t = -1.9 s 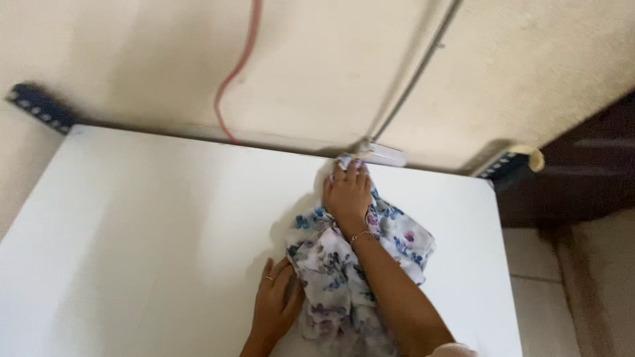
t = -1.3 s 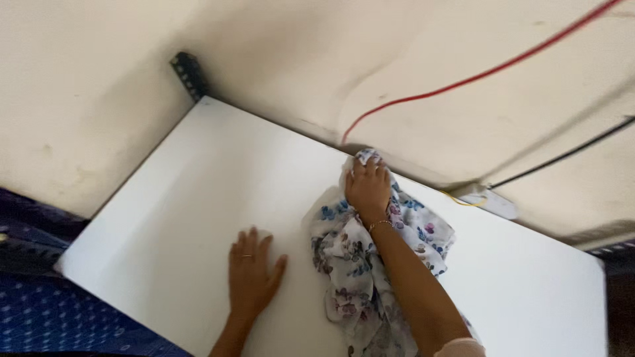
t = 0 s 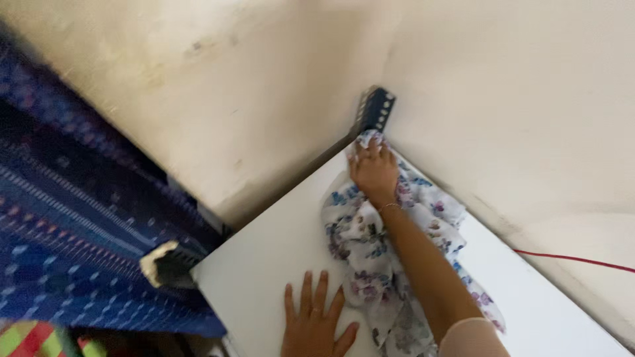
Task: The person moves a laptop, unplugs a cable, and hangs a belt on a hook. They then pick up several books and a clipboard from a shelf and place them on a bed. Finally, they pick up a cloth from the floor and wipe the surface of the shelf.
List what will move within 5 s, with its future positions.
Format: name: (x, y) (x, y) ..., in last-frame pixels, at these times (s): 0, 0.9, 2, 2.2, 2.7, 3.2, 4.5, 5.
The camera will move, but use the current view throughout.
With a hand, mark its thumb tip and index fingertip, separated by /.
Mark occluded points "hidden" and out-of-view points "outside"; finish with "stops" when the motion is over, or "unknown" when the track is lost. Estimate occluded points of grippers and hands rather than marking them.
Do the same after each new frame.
white floral cloth: (389, 243) outside outside outside outside outside outside outside
left hand: (356, 325)/(339, 289) (231, 337)/(219, 319) outside outside outside/(425, 344) outside outside (406, 352)/(412, 334)
right hand: (350, 156)/(358, 141) outside/(238, 342) outside outside outside outside outside outside

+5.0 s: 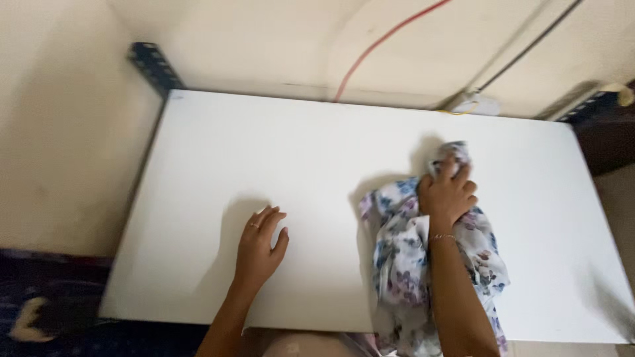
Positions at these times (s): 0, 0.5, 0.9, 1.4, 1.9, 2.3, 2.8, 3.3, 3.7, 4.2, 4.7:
white floral cloth: (422, 248) (348, 223) (246, 237) (163, 317) (143, 335) (137, 345) (145, 353) outside outside (175, 328) (330, 319)
left hand: (285, 229)/(283, 215) (220, 253)/(202, 233) (173, 290)/(162, 278) outside outside/(25, 307) outside/(10, 308) outside/(21, 302) (24, 326)/(56, 292) (37, 310)/(69, 281) (6, 306)/(37, 274) (191, 328)/(155, 322)
right hand: (423, 176)/(443, 153) (347, 149)/(363, 134) (195, 189)/(184, 161) (77, 327)/(26, 321) (68, 343)/(18, 350) (64, 333)/(12, 327) (97, 339)/(62, 324) outside outside/(95, 349) (145, 329)/(136, 316) (350, 327)/(350, 320)

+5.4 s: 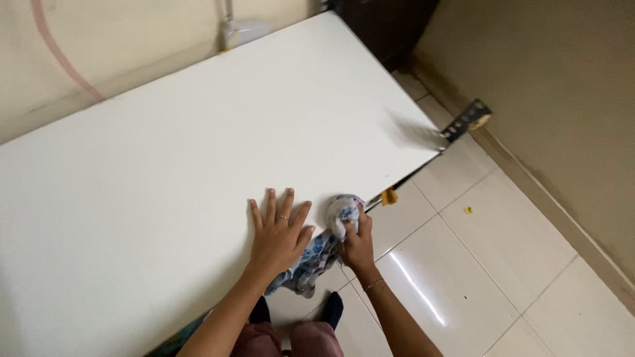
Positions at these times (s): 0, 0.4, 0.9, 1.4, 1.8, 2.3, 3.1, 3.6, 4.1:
white floral cloth: (319, 246) (375, 224) (426, 221) (426, 224) (458, 208) (472, 162) (462, 147) (404, 99) (380, 89)
left hand: (311, 229)/(309, 204) (365, 213)/(356, 185) (363, 213)/(353, 191) (379, 210)/(376, 195) (463, 178)/(455, 151) (462, 162)/(442, 123) (474, 153)/(440, 116) (468, 158)/(440, 121) (399, 80)/(379, 68)
right hand: (337, 230)/(340, 217) (407, 188)/(413, 176) (446, 177)/(450, 169) (452, 190)/(449, 183) (455, 175)/(447, 165) (465, 154)/(452, 138) (442, 128)/(430, 127) (387, 80)/(378, 77) (350, 47)/(347, 44)

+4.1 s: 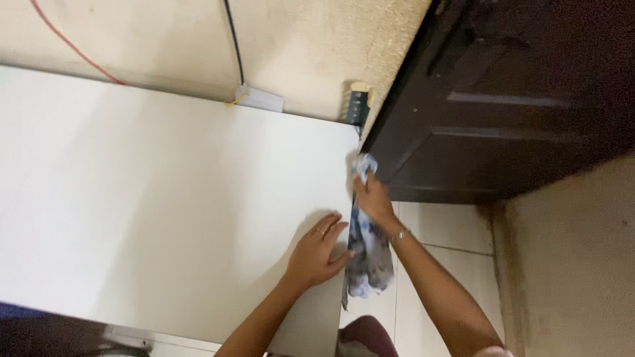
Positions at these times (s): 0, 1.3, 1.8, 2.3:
white floral cloth: (367, 238) (360, 167) (335, 149) (355, 161)
left hand: (352, 251)/(344, 222) (344, 138)/(330, 124) (312, 131)/(296, 104) (338, 125)/(339, 105)
right hand: (358, 179)/(368, 172) (351, 135)/(348, 132) (352, 106)/(341, 95) (358, 105)/(348, 84)

